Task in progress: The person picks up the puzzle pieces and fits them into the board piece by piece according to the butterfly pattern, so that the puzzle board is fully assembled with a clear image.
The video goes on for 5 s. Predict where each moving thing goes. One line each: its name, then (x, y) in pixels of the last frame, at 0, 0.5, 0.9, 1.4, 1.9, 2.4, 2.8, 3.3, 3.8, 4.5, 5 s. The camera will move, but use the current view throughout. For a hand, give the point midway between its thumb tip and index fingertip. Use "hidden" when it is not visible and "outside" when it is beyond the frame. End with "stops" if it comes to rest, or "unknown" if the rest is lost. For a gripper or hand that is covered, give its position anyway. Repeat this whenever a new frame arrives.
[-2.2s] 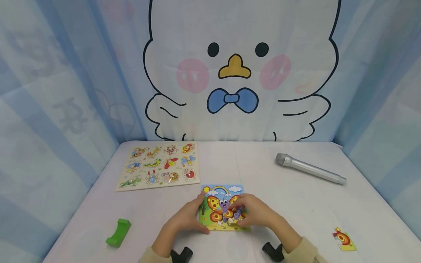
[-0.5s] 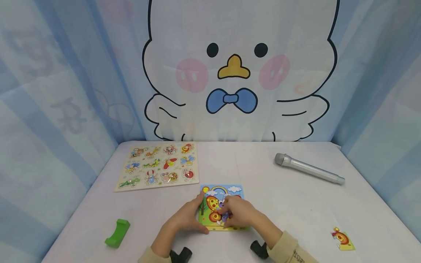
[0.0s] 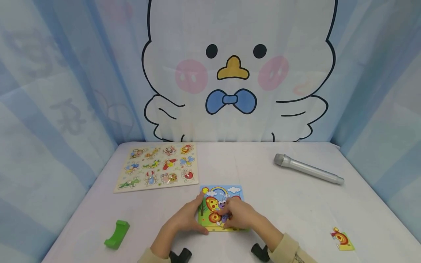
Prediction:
right hand: (221, 219) (222, 218) (226, 215) (244, 212) (265, 206) (288, 205) (306, 210) (326, 219) (333, 235) (334, 238) (339, 240)

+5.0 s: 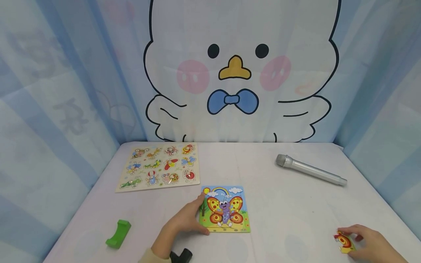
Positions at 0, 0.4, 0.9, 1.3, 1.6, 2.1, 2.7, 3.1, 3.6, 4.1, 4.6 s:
orange butterfly wing puzzle piece: (345, 241) (344, 241) (346, 242) (347, 241) (340, 235) (319, 224) (293, 218) (279, 215) (264, 215) (249, 217) (239, 218)
right hand: (342, 242) (342, 241) (341, 242) (343, 241) (337, 235) (317, 224) (291, 218) (278, 215) (263, 216) (248, 218) (240, 220)

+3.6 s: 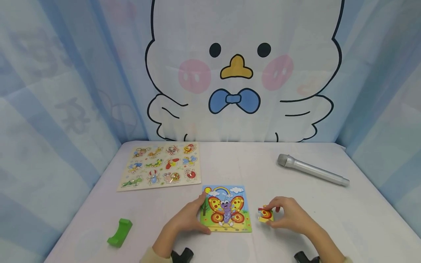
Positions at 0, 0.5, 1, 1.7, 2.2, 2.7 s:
orange butterfly wing puzzle piece: (265, 215) (250, 217) (240, 218) stops
right hand: (264, 216) (250, 217) (241, 220) stops

